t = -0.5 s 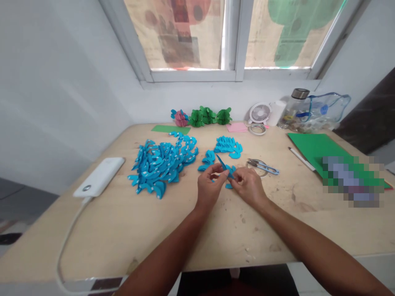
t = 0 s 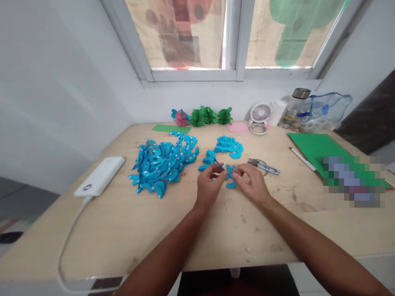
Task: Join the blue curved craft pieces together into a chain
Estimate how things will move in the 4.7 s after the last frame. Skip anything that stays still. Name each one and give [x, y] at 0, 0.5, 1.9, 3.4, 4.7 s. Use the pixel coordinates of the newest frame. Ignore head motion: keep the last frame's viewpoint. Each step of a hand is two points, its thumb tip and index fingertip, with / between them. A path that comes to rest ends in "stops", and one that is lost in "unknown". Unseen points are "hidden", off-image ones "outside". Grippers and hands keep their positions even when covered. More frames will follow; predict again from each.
blue curved craft pieces joined together: [228, 173] [230, 175] [226, 176] [228, 178] [229, 184]
left hand: [227, 171]/[224, 166] [234, 180]/[235, 178] [225, 169]/[224, 170] [232, 174]/[229, 175] [230, 176]/[231, 176]
right hand: [233, 176]/[234, 178] [234, 173]/[234, 175] [243, 166]/[240, 167] [234, 172]/[234, 174] [234, 177]/[234, 178]

